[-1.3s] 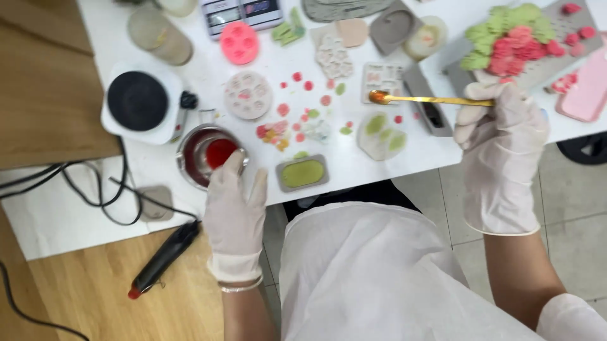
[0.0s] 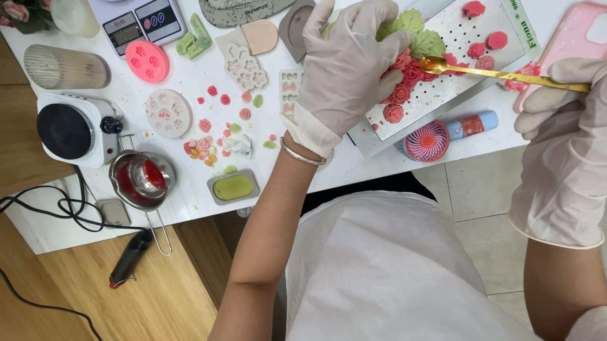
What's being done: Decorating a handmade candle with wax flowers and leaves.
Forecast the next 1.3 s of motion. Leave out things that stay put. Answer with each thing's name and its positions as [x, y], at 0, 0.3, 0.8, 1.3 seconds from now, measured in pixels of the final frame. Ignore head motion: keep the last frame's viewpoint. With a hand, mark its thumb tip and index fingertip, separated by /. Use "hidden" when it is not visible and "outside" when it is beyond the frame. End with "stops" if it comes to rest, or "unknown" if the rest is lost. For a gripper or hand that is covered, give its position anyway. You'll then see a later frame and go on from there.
long gold spoon: [507, 77] [506, 72] [508, 67] [494, 63]
left hand: [396, 75]/[407, 37] [394, 74]/[403, 40] [398, 71]/[400, 39] [394, 66]/[392, 39]
right hand: [593, 90]/[560, 96] [594, 86]/[559, 93] [578, 75]/[559, 94] [581, 63]/[544, 70]

